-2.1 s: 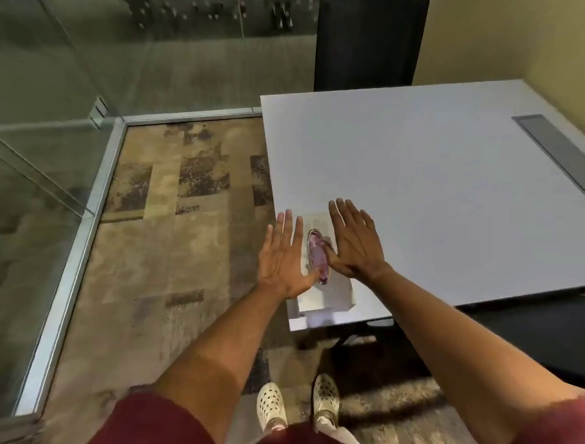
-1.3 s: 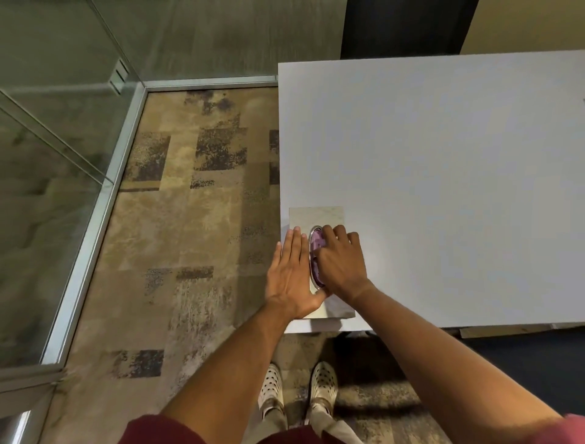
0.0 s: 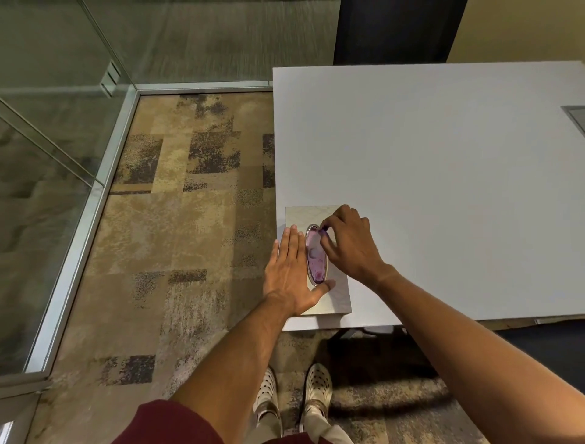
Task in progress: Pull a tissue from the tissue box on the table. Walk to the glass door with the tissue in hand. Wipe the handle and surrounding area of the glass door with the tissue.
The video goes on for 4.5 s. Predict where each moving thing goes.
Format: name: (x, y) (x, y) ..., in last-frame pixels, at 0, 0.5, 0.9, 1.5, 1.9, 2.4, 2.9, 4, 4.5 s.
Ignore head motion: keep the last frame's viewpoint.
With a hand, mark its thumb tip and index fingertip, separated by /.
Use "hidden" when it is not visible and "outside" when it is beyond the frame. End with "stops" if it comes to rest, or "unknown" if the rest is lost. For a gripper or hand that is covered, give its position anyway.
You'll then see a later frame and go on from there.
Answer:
white paper tissue: (320, 233) (327, 212) (337, 206) (323, 192) (298, 177) (145, 166) outside hidden hidden
left hand: (336, 279)/(300, 230) (335, 279)/(300, 229) (335, 279)/(301, 228) (335, 283)/(300, 231) (293, 240)/(244, 185) (143, 231)/(8, 160) unknown
right hand: (322, 232)/(326, 230) (348, 201)/(344, 211) (348, 180)/(345, 185) (333, 201)/(328, 193) (321, 198)/(309, 163) (197, 186)/(157, 139) outside unknown

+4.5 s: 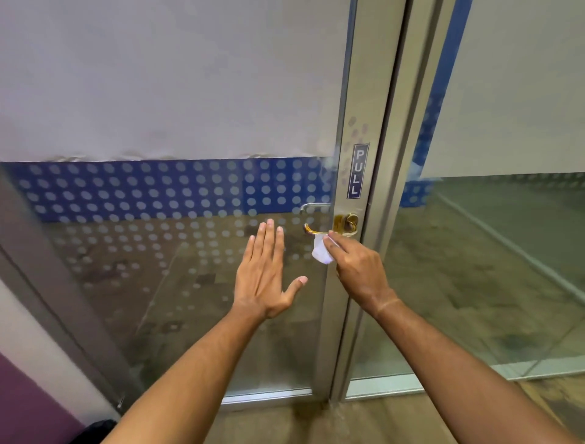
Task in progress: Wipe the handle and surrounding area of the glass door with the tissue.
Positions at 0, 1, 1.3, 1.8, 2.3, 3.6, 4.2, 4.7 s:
white paper tissue: (322, 249) (304, 225) (301, 224) (304, 224) (316, 237) (346, 224) stops
left hand: (305, 272)/(276, 227) (283, 212)/(283, 175) (290, 204)/(288, 172) (294, 206)/(288, 173) (294, 207)/(288, 173) (301, 208)/(293, 174) (305, 207)/(296, 173) (305, 206)/(297, 173)
right hand: (338, 253)/(328, 240) (311, 230)/(310, 224) (297, 228)/(303, 232) (312, 245)/(307, 225) (328, 241)/(322, 229) (352, 229)/(349, 226) (350, 223)/(348, 213) (350, 225)/(349, 217)

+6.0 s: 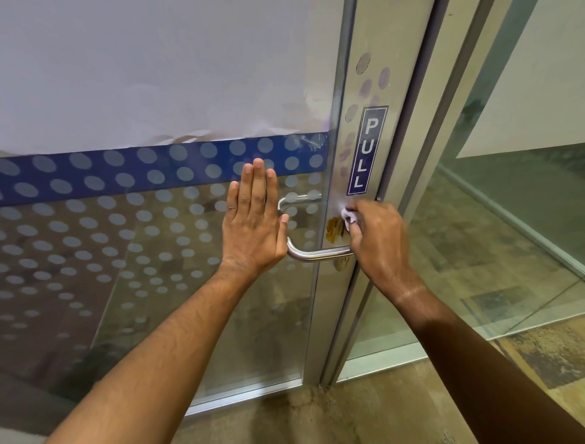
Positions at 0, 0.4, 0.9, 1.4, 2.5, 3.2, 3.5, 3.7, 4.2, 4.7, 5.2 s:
white paper tissue: (348, 217) (337, 220) (328, 226) (360, 232) (329, 234) (330, 222) (328, 231) (329, 235) (376, 231) (355, 213) (363, 220)
right hand: (352, 219)/(349, 208) (336, 225)/(337, 215) (332, 225)/(329, 225) (360, 231)/(357, 219) (308, 269)/(323, 240) (302, 253)/(330, 222) (326, 260)/(326, 234) (338, 262)/(328, 236) (380, 241)/(382, 224) (360, 222)/(355, 210) (361, 223)/(362, 217)

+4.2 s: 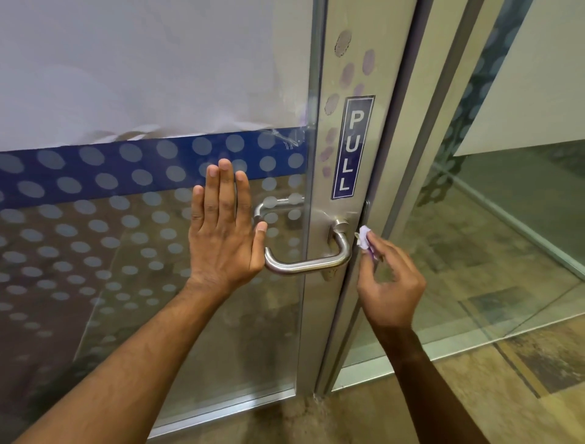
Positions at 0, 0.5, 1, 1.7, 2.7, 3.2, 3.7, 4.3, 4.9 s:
white paper tissue: (366, 239) (343, 219) (352, 226) (324, 250) (325, 237) (324, 241) (321, 251) (312, 243) (354, 254)
right hand: (370, 250)/(372, 231) (348, 228)/(342, 216) (349, 230)/(350, 223) (322, 279)/(319, 266) (326, 242)/(333, 240) (325, 247)/(330, 244) (328, 280)/(320, 274) (311, 279)/(309, 249) (348, 266)/(349, 257)

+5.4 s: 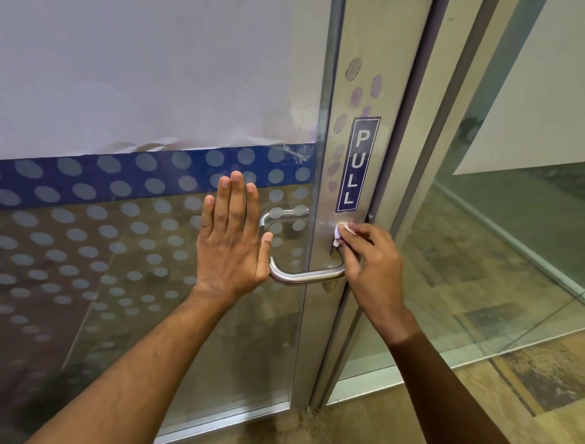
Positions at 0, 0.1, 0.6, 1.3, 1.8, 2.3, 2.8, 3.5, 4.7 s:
white paper tissue: (340, 233) (339, 233) (342, 236) (332, 226) (341, 152) (331, 178) (356, 160) (367, 85) (341, 115)
left hand: (266, 229)/(245, 177) (266, 228)/(245, 177) (268, 229)/(247, 176) (266, 232)/(241, 174) (289, 190)/(259, 117) (287, 188)/(259, 118) (286, 188)/(259, 119) (286, 187)/(258, 120) (288, 156)/(261, 80)
right hand: (344, 241)/(343, 226) (339, 238)/(340, 227) (341, 242)/(339, 232) (340, 233)/(337, 218) (353, 172)/(352, 144) (351, 185)/(331, 173) (368, 179)/(358, 154) (382, 96)/(379, 58) (361, 129)/(350, 110)

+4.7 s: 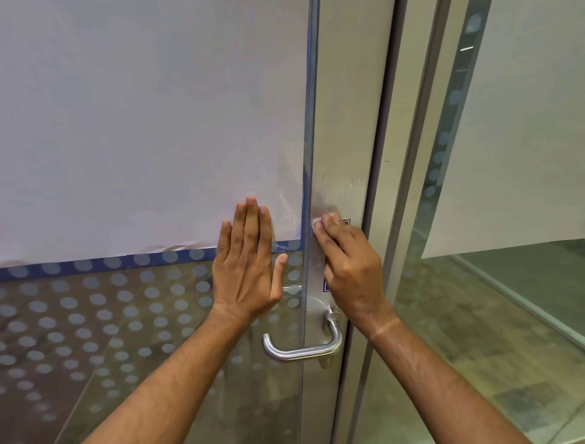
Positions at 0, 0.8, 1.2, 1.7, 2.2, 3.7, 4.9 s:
white paper tissue: (318, 222) (329, 224) (359, 212) (337, 203) (332, 189) (321, 276) (319, 268)
right hand: (333, 232)/(325, 217) (334, 236)/(326, 218) (360, 229)/(343, 216) (337, 212)/(342, 196) (334, 197)/(329, 181) (332, 283)/(324, 269) (319, 282)/(315, 265)

